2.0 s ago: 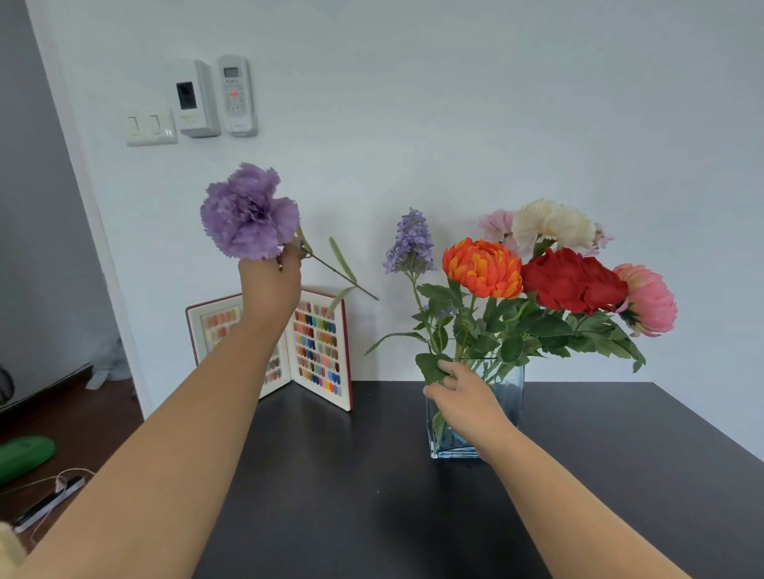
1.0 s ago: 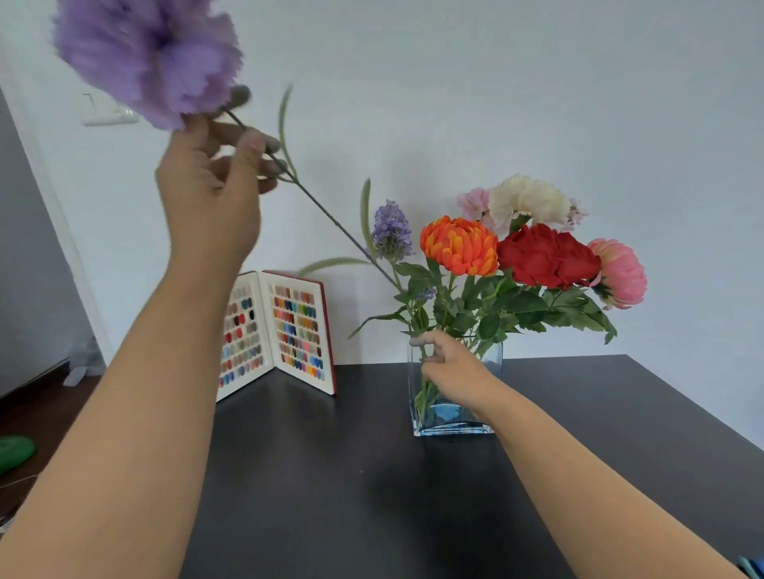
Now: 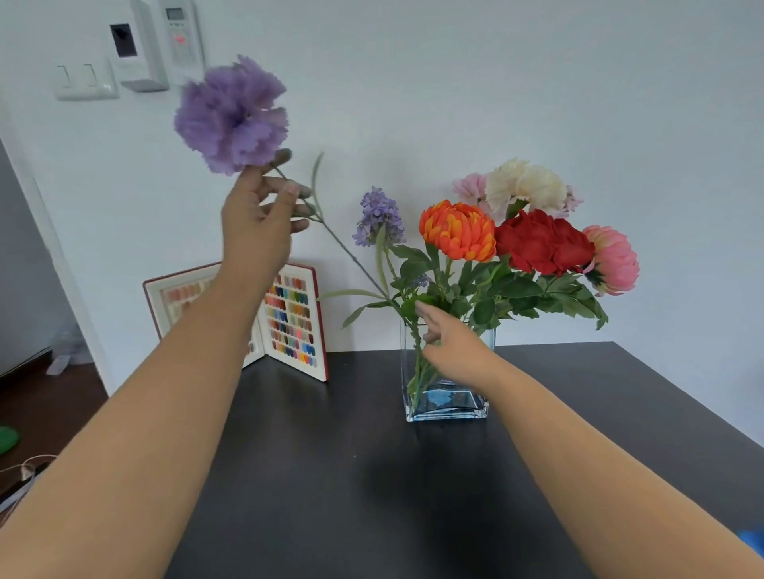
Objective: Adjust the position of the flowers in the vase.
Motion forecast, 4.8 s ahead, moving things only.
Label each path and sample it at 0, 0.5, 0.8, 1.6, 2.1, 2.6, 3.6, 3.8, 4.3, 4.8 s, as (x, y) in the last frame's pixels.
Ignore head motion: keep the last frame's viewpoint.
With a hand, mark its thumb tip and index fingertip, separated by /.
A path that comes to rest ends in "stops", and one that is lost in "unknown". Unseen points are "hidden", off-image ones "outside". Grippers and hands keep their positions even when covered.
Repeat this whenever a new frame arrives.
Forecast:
purple carnation: (233, 117) (379, 173) (383, 185) (341, 212) (374, 194) (357, 194) (358, 201) (359, 200) (314, 230) (314, 230)
bunch of mixed flowers: (503, 252) (503, 252) (503, 252) (481, 239) (468, 230) (462, 234) (480, 231) (482, 232) (482, 240) (482, 240)
left hand: (289, 186)/(287, 156) (388, 232)/(394, 222) (392, 241)/(400, 230) (420, 304)/(392, 293) (446, 312)/(433, 312) (431, 309)/(417, 296) (413, 293)/(408, 296) (409, 294)/(410, 294) (418, 327)/(387, 294) (378, 311)/(376, 294)
right hand: (429, 349)/(417, 298) (462, 370)/(447, 326) (503, 372)/(490, 346) (456, 310)/(476, 318) (464, 303)/(467, 310) (466, 314)/(485, 313) (482, 308)/(477, 306) (487, 309)/(478, 304) (492, 338)/(503, 318) (491, 325)/(499, 305)

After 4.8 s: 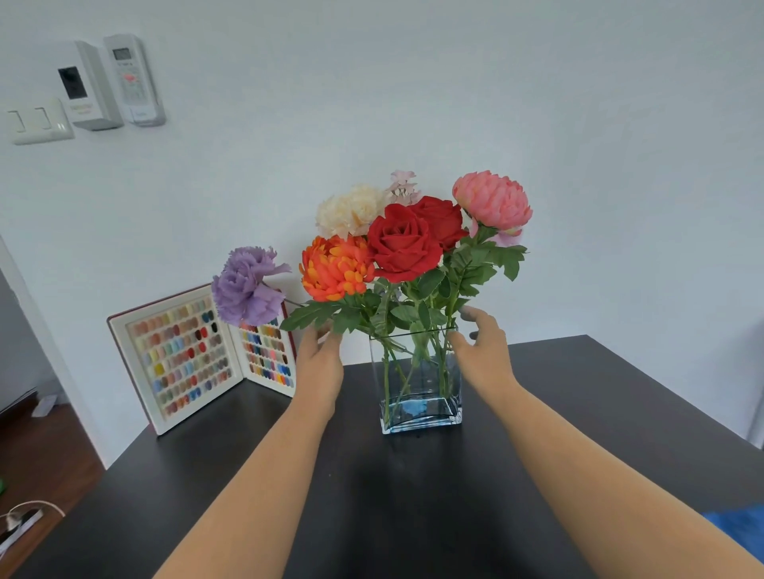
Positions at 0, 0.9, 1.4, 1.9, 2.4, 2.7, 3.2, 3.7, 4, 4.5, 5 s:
purple carnation: (248, 286) (111, 171) outside (363, 118) (545, 1) (492, 15) (376, 134) (385, 214) (392, 217) (399, 219) (399, 219)
bunch of mixed flowers: (408, 253) (408, 253) (408, 253) (408, 253) (408, 253) (413, 244) (424, 232) (428, 246) (425, 244) (419, 254) (417, 256)
left hand: (338, 327)/(336, 310) (212, 227)/(224, 220) (109, 214)/(126, 195) (400, 243)/(403, 222) (385, 339)/(371, 299) (376, 282)/(389, 247) (370, 275)/(386, 240) (361, 275)/(378, 244) (364, 291)/(360, 243) (372, 304)/(352, 270) (367, 335)/(325, 329)
right hand: (452, 331)/(459, 310) (355, 352)/(350, 331) (366, 360)/(372, 320) (401, 304)/(388, 298) (459, 208)/(450, 202) (440, 197)/(431, 193) (399, 258)/(392, 258) (397, 303)/(391, 305) (396, 309)/(393, 309) (430, 346)/(417, 313) (457, 305)/(467, 301)

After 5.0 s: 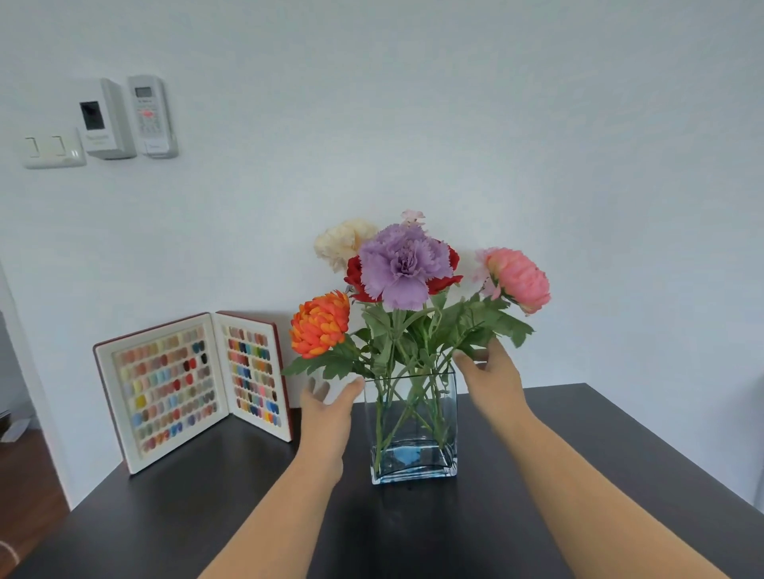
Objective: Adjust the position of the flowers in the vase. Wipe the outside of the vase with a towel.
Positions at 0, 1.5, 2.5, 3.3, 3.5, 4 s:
left hand: (361, 376)/(318, 368) (376, 381)/(356, 362) (436, 480)/(431, 430) outside/(669, 570) outside outside
right hand: (455, 349)/(465, 345) (449, 374)/(451, 350) (572, 458)/(548, 442) outside outside outside

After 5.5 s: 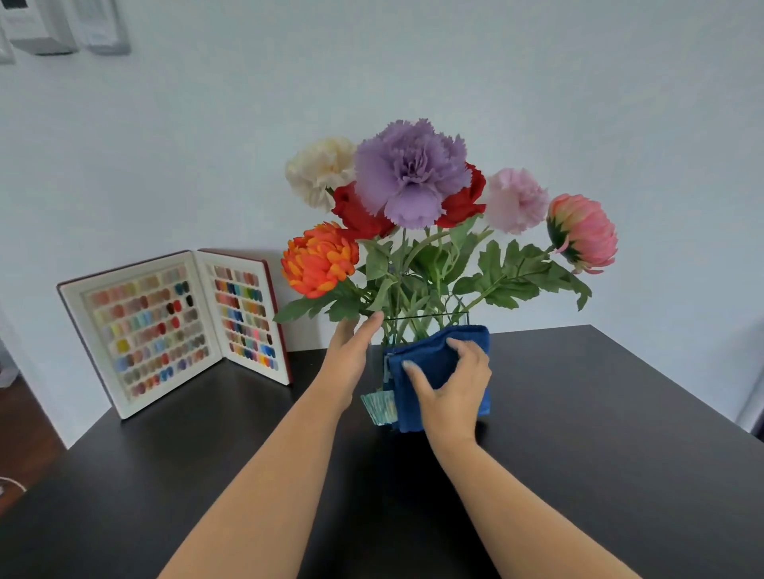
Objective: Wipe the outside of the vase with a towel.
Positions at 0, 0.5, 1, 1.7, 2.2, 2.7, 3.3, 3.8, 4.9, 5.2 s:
blue towel: (437, 377) (435, 382) (407, 389) (429, 378) (447, 403) (467, 407) (481, 403) (429, 416) (475, 411) (427, 375)
left hand: (379, 313)/(360, 307) (383, 316)/(378, 315) stops
right hand: (405, 362)/(446, 339) (399, 371)/(397, 352) (394, 355)/(380, 345) (418, 389)/(398, 384) (443, 421)/(415, 411) (468, 443)/(442, 424) (493, 433)/(460, 412) (433, 447)/(386, 421) (465, 442)/(440, 421) (417, 380)/(394, 373)

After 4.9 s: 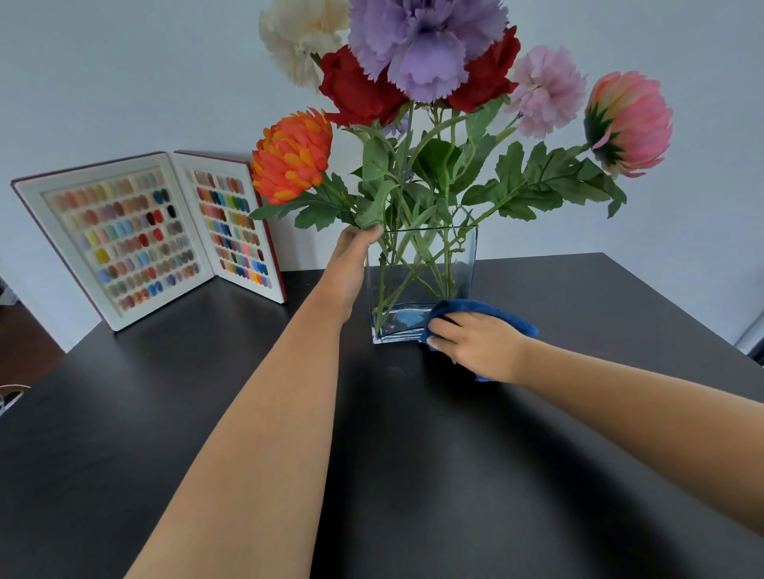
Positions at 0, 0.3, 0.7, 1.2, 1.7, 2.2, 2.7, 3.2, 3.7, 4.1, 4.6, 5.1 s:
blue towel: (475, 332) (428, 293) (444, 334) (467, 291) (467, 324) (434, 291) (404, 257) (416, 341) (436, 340) (466, 337) (407, 340) (456, 292)
left hand: (382, 227)/(379, 225) (381, 228)/(378, 228) (381, 227)/(380, 226) (381, 228)/(379, 226) (381, 225)/(382, 225) (381, 228)/(381, 227) (378, 228)/(376, 237) (380, 227)/(378, 227) (380, 226)/(377, 224) (377, 219)/(373, 217) (378, 214)/(372, 214) (377, 217)/(365, 204)
right hand: (462, 361)/(438, 340) (417, 297)/(393, 290) (442, 359)/(408, 337) (475, 281)/(450, 267) (476, 325)/(457, 297) (459, 307)/(439, 274) (421, 258)/(404, 233) (429, 355)/(410, 339) (456, 371)/(425, 339) (484, 373)/(457, 340) (406, 355)/(392, 346) (476, 298)/(451, 280)

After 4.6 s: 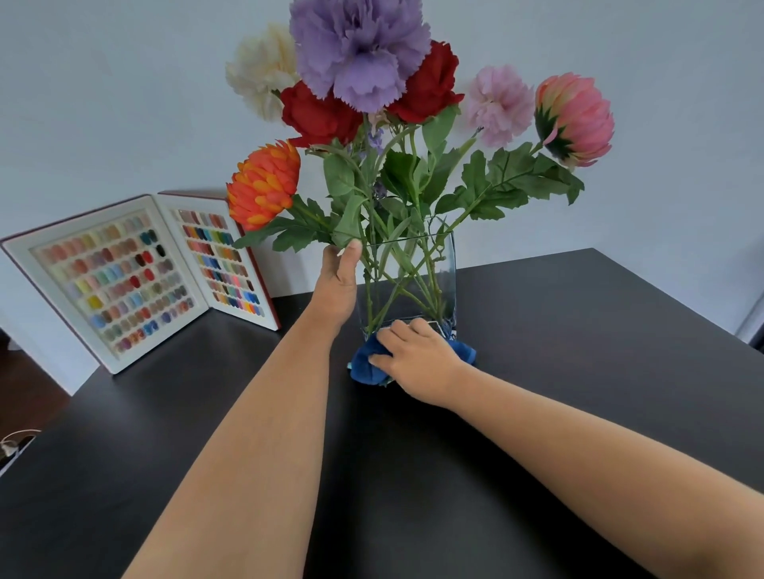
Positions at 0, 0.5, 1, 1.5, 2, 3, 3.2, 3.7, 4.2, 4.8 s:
blue towel: (400, 358) (443, 307) (389, 324) (394, 274) (430, 351) (398, 362) (418, 356) (494, 369) (553, 399) outside
left hand: (356, 239)/(353, 237) (356, 241)/(345, 227) (355, 244)/(350, 235) (360, 250)/(355, 243) (357, 248)/(345, 236) (356, 248)/(350, 236) (357, 247)/(353, 235) (352, 257)/(330, 252) (532, 391)/(507, 343) outside
right hand: (400, 374)/(385, 365) (463, 311)/(437, 295) (404, 344)/(380, 317) (418, 273)/(395, 251) (447, 356)/(429, 348) (393, 376)/(391, 371) (413, 363)/(405, 353) (488, 359)/(478, 350) (552, 358)/(517, 345) outside

